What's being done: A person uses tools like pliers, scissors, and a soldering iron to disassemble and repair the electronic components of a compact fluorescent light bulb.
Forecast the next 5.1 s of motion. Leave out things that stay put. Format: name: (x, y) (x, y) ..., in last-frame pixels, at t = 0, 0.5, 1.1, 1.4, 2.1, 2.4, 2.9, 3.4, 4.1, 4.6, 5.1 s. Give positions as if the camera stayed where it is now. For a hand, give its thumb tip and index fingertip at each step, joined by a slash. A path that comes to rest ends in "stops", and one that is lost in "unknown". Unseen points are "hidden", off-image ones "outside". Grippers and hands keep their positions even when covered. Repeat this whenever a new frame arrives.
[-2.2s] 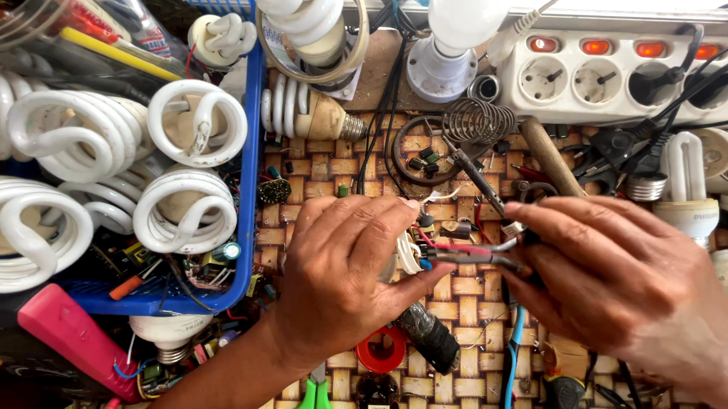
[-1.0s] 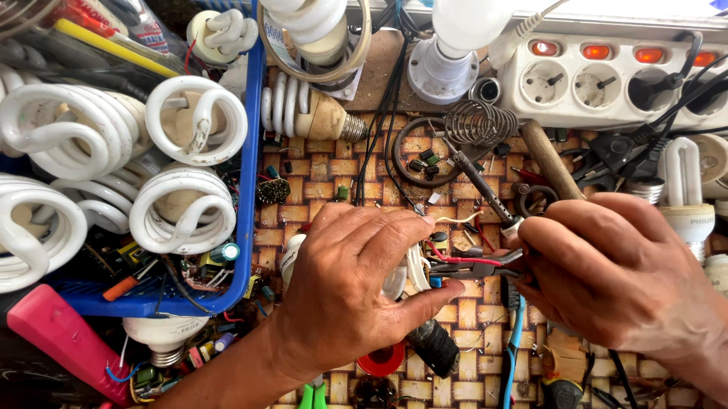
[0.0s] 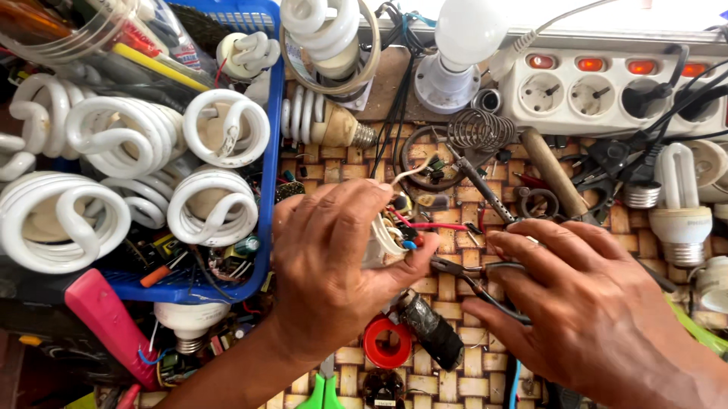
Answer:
opened spiral CFL bulb with exposed circuit board: (387, 234) (388, 224) (385, 223) (382, 219) (391, 226) (392, 227) (393, 229) (397, 236) stops
black-handled needle-nose pliers: (472, 276) (439, 262) stops
tape-wrapped homemade soldering tool: (430, 331) (451, 292) (482, 297) (489, 293) (535, 310) (531, 297) (518, 290) (548, 258) (535, 276) (539, 272) (529, 289)
left hand: (434, 231)/(387, 197) (431, 222)/(383, 192) (422, 219)/(379, 190) (420, 217)/(368, 190) (423, 237)/(381, 197) (416, 236)/(382, 200) (413, 231)/(383, 202) (429, 238)/(391, 217) (419, 233)/(388, 214) (422, 234)/(390, 214) (424, 237)/(390, 216)
right hand: (461, 306)/(488, 278) (459, 325)/(447, 262) (452, 310)/(450, 268) (453, 302)/(445, 280) (444, 273)/(440, 249) (434, 265)/(436, 243) (425, 252)/(430, 242) (448, 240)/(464, 233) (433, 254)/(436, 242) (434, 250)/(437, 241) (428, 256)/(435, 246)

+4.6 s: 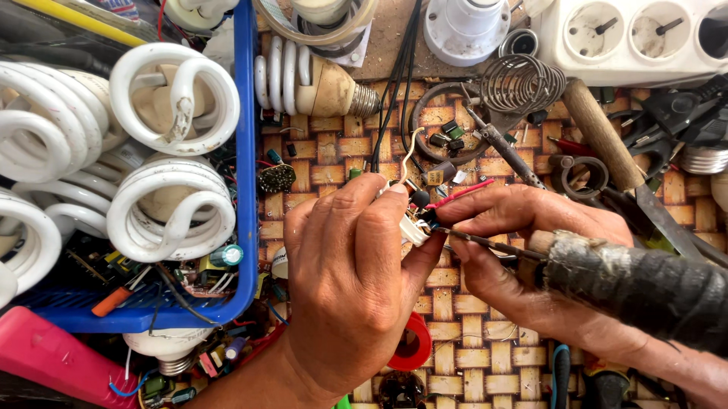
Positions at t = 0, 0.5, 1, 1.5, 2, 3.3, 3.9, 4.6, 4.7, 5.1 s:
opened spiral CFL bulb with exposed circuit board: (414, 226) (413, 226) (400, 221) (405, 224) (410, 229) (410, 226) (424, 225) (428, 232) (430, 234) (477, 250)
tape-wrapped homemade soldering tool: (620, 279) (601, 301) (622, 312) (624, 308) (610, 305) (692, 290) (474, 261) (443, 291) (452, 340) (452, 340)
left hand: (446, 227)/(402, 201) (447, 229)/(403, 203) (444, 223)/(397, 188) (448, 226)/(399, 191) (442, 220)/(400, 202) (462, 223)/(394, 203) (475, 232)/(413, 225) (490, 240)/(431, 205) (492, 249)/(435, 205) (528, 271)/(487, 217)
right hand: (458, 242)/(461, 230) (450, 248)/(460, 236) (476, 263)/(473, 239) (480, 271)/(467, 236) (463, 264)/(458, 238) (498, 218)/(513, 204) (506, 309)/(529, 284) (477, 356)/(501, 328) (491, 352)/(524, 346) (680, 231)/(667, 218)

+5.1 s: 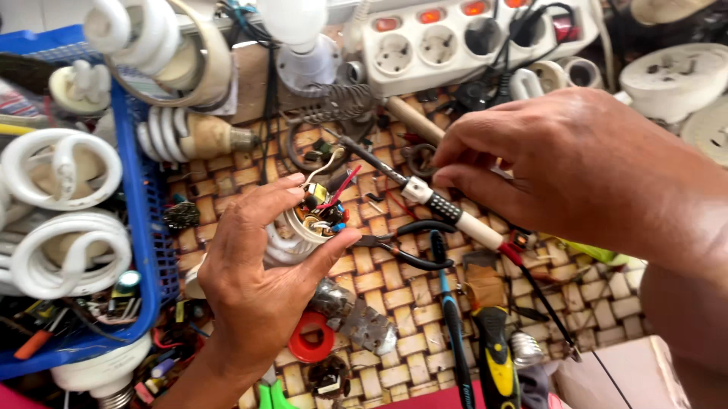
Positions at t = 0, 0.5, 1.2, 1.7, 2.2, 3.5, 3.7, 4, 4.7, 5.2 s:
opened spiral CFL bulb with exposed circuit board: (305, 225) (352, 226) (343, 215) (348, 217) (341, 217) (300, 248) (296, 259) (315, 264) (326, 254) (324, 251)
black-handled scissors: (465, 119) (465, 119) (465, 119) (464, 125) (474, 96) (422, 269) (462, 261) (432, 243) (379, 222) (374, 235)
left hand: (358, 233)/(297, 198) (399, 237)/(348, 196) (390, 225)/(336, 181) (395, 232)/(348, 187) (389, 235)/(340, 189) (237, 191)/(291, 186) (243, 206)/(311, 201) (280, 230)/(319, 196) (308, 247)/(341, 190) (321, 239)/(336, 189)
right hand: (443, 178)/(445, 172) (495, 167)/(494, 157) (518, 119)/(513, 119) (479, 143)/(481, 148) (508, 100)/(510, 95) (410, 236)/(396, 237) (425, 222)/(416, 214) (399, 219)/(404, 213) (400, 225)/(407, 215) (394, 226)/(400, 224)

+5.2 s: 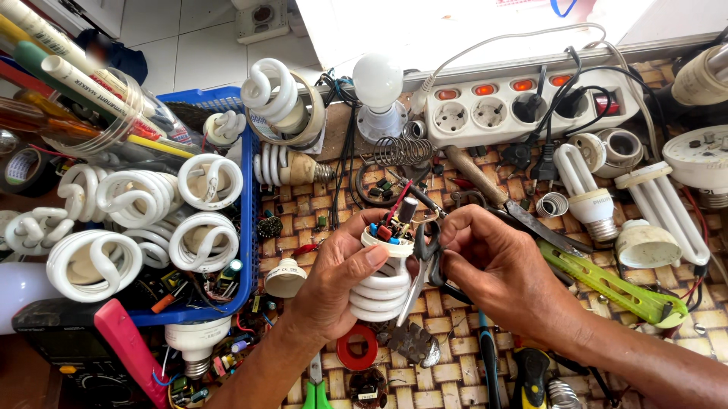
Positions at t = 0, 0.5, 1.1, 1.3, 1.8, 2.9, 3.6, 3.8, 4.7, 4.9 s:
opened spiral CFL bulb with exposed circuit board: (383, 267) (369, 243) (350, 240) (349, 238) (349, 237) (359, 239) (358, 241) stops
black-handled scissors: (423, 264) (447, 274) (424, 276) (433, 286) (423, 291) (417, 282) (413, 281) (414, 282) (411, 288) (414, 289)
left hand: (384, 254)/(398, 220) (401, 255)/(372, 209) (385, 238)/(345, 208) (383, 232)/(343, 207) (383, 235)/(337, 213) (381, 242)/(348, 222) stops
right hand: (442, 257)/(448, 255) (431, 280)/(418, 267) (435, 297)/(449, 313) (429, 338)/(442, 324) (432, 327)/(447, 334) (428, 309)/(473, 298) (410, 306)/(464, 299) (406, 309)/(456, 306) (407, 330)/(453, 314) (405, 324)/(447, 326)

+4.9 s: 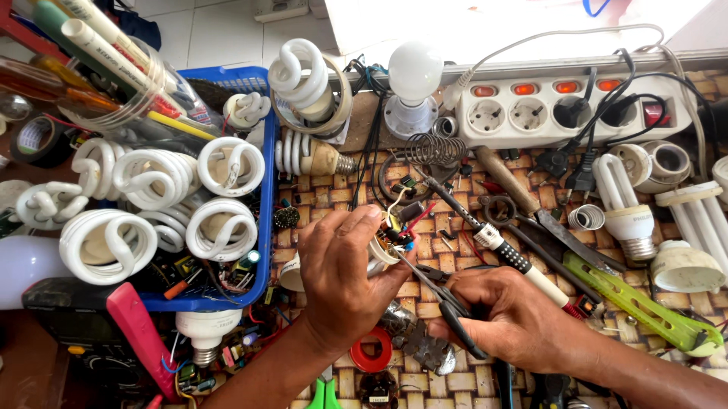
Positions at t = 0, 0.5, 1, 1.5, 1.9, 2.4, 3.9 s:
black-handled scissors: (441, 294) (438, 287) (445, 298) (437, 287) (441, 297) (454, 299) (490, 246)
left hand: (415, 246)/(376, 219) (408, 241)/(372, 212) (409, 259)/(376, 224) (410, 245)/(372, 213) (416, 255)/(376, 225) (404, 270)/(380, 225) (404, 253)/(399, 195)
right hand: (429, 331)/(473, 335) (423, 319)/(474, 320) (433, 331)/(484, 331) (425, 324)/(479, 319) (428, 338)/(484, 321) (444, 338)/(492, 335) (493, 315)/(499, 300)

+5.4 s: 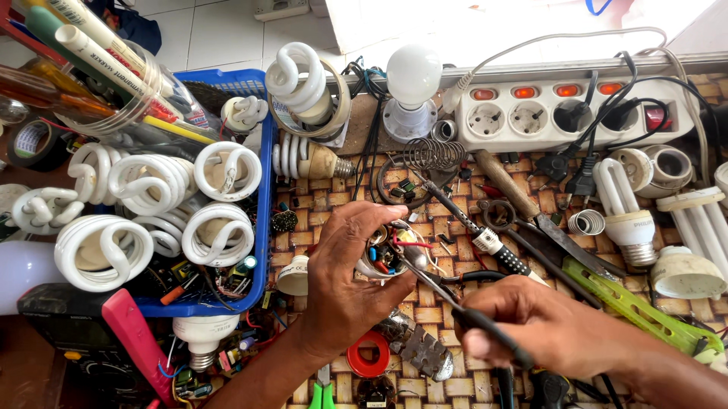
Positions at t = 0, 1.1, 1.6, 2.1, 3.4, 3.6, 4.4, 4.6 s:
black-handled scissors: (460, 308) (452, 307) (452, 304) (450, 295) (454, 295) (458, 305) (461, 312) (458, 311)
left hand: (420, 264)/(401, 213) (414, 258)/(394, 217) (410, 256)/(392, 215) (409, 257)/(392, 217) (413, 259)/(391, 226) (408, 261)/(388, 223) (400, 269)/(384, 224) (398, 272)/(388, 229)
right hand: (463, 344)/(508, 354) (466, 344)/(487, 355) (450, 341)/(488, 343) (462, 324)/(483, 312) (465, 323)/(485, 303) (472, 358)/(465, 303) (500, 335)/(505, 373) (499, 336)/(503, 370)

